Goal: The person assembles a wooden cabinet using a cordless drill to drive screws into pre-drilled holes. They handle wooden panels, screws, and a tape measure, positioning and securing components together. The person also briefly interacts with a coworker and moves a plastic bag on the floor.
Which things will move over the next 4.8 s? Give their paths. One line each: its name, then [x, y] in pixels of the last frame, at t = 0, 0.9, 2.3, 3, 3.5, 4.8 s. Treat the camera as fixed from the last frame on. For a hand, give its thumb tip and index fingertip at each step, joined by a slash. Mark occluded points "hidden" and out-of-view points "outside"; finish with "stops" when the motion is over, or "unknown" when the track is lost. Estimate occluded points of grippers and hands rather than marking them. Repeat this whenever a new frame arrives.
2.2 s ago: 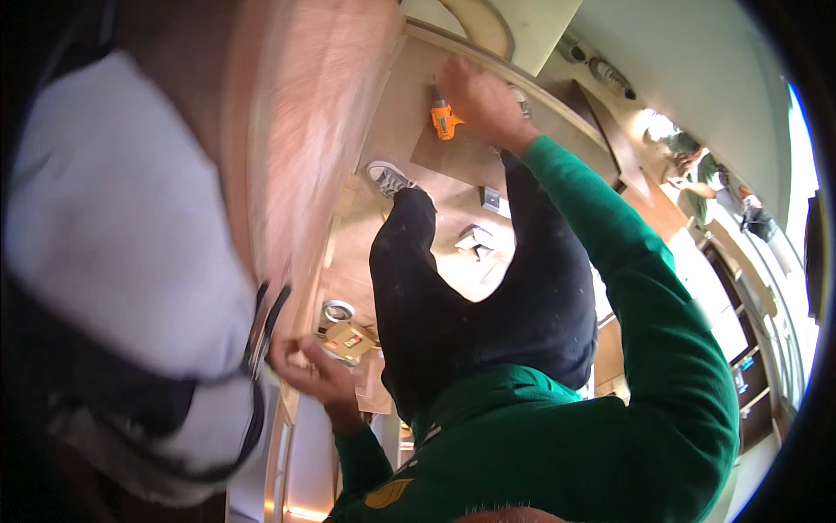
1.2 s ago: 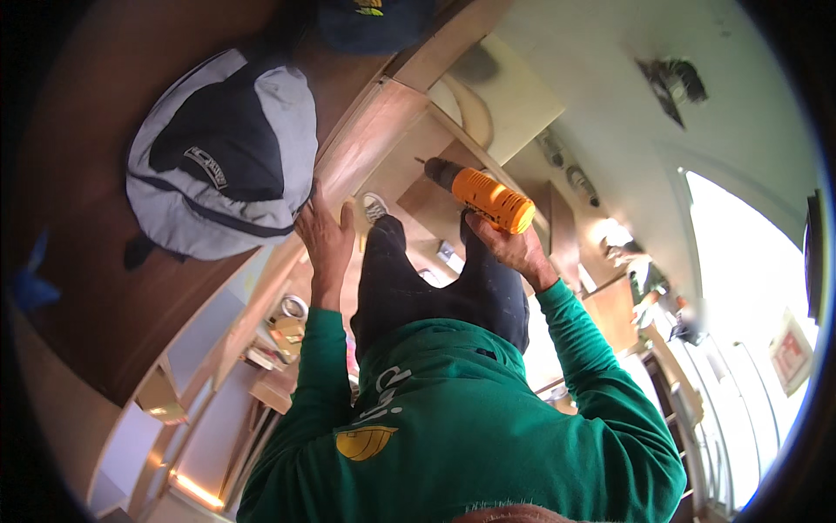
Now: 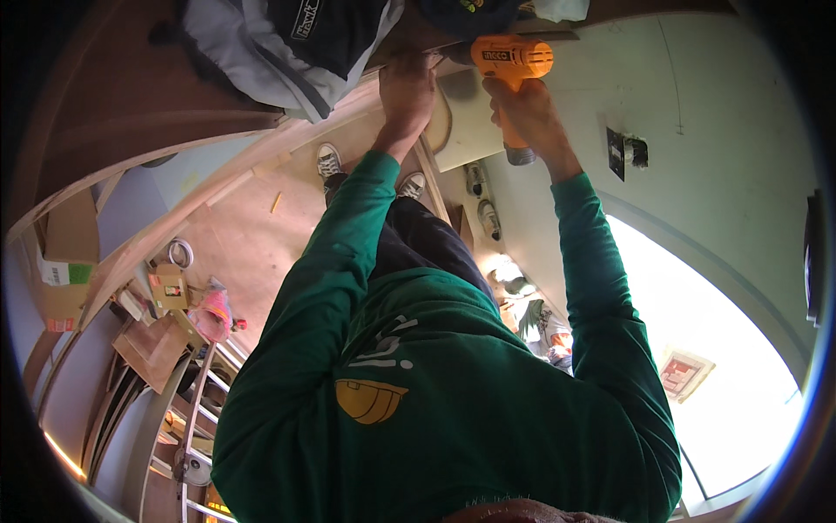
orange cordless drill: [511, 65] [498, 53] [491, 48] [494, 38] [494, 44] [508, 95]
left hand: [434, 71]/[431, 53] [442, 58]/[438, 55] [446, 59]/[440, 56] [445, 59]/[439, 56] [443, 58]/[435, 59] [427, 99]/[434, 98]
right hand: [491, 83]/[494, 89] [483, 76]/[490, 80] [474, 72]/[483, 65] [483, 71]/[488, 63] [481, 77]/[491, 69] [493, 107]/[508, 88]

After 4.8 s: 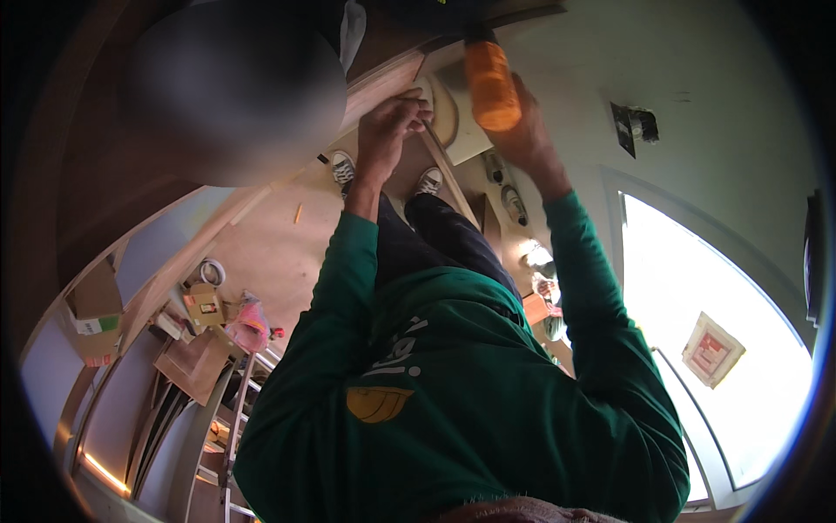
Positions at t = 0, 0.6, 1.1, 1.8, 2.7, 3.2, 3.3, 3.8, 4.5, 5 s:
orange cordless drill: [491, 86] [384, 22] [401, 20] stops
left hand: [411, 103]/[419, 100] [398, 123]/[405, 120] [424, 124]/[421, 119] [426, 129]/[431, 127] [433, 134]/[439, 130] [437, 131]/[441, 128] [436, 131]/[440, 128] [432, 129]/[437, 120] [437, 125]/[435, 119] [424, 89]/[418, 86]
right hand: [478, 101]/[490, 78] [395, 26]/outside [408, 115]/[427, 107] [425, 111]/[440, 110] [436, 113]/[447, 110] [434, 110]/[441, 105] [437, 114]/[440, 108] [432, 107]/[443, 99] [437, 107]/[433, 100] [434, 83]/[424, 70]

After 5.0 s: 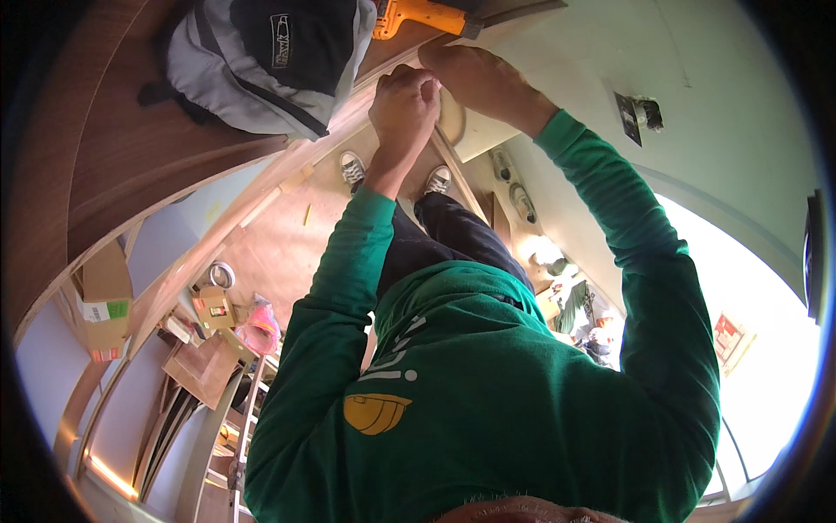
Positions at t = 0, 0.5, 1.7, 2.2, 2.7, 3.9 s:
orange cordless drill: [411, 14] [411, 14] [515, 68] [518, 57] [512, 66] [411, 5]
left hand: [436, 82]/[430, 78] [417, 67]/[417, 61] [418, 62]/[425, 54] [422, 62]/[427, 58] [419, 62]/[427, 57] [415, 51]/[415, 51]
right hand: [445, 75]/[436, 62] [452, 41]/[455, 12] [498, 95]/[497, 84] [502, 85]/[503, 70] [501, 93]/[502, 74] [514, 74]/[521, 69]

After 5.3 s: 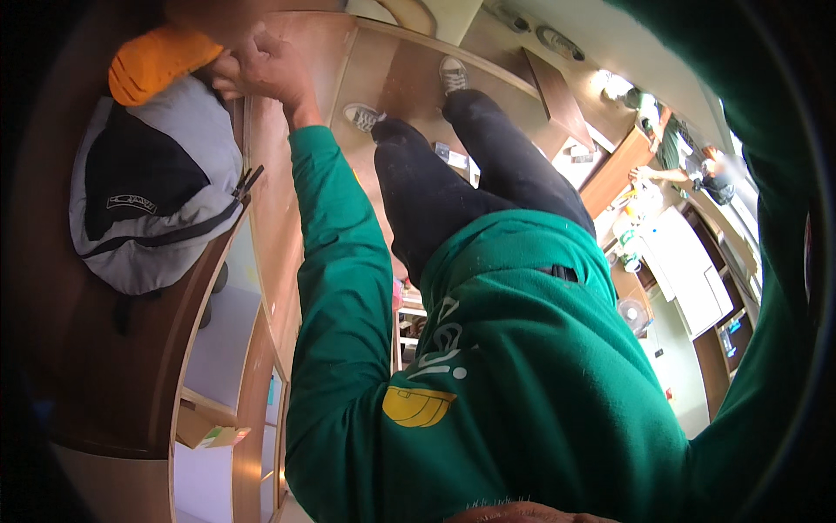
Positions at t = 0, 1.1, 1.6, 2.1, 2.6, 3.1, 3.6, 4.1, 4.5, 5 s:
orange cordless drill: [157, 63] [163, 56] [172, 50] [173, 50] [183, 47] [175, 57] [159, 56] [485, 105] [458, 125] [399, 123]
left hand: [258, 31]/[261, 27] [255, 34]/[257, 31] [254, 37]/[257, 33] [255, 41]/[259, 29] [261, 55]/[268, 25] [261, 59]/[250, 24] [262, 54]/[259, 25] [246, 41]/[219, 42] [243, 35]/[201, 53] [250, 32]/[205, 42]
right hand: outside outside outside outside outside [245, 1]/outside outside [472, 136]/[464, 115] [456, 158]/[454, 146] [422, 132]/[420, 123]

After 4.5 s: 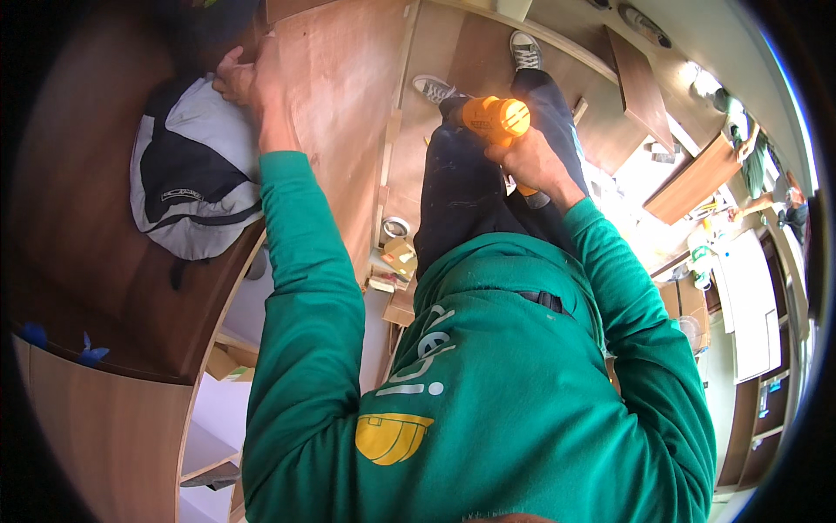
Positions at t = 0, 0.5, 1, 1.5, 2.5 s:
orange cordless drill: [495, 120] [445, 109] [448, 72] [458, 59] [458, 59]
left hand: [273, 36]/[238, 54] [276, 34]/[237, 47] [273, 46]/[247, 48] [289, 93]/[281, 91] [287, 107]/[278, 111]
right hand: [493, 154]/[496, 140] [471, 119]/[471, 108] [467, 63]/[455, 55] [469, 44]/[461, 39] [283, 45]/[275, 51]

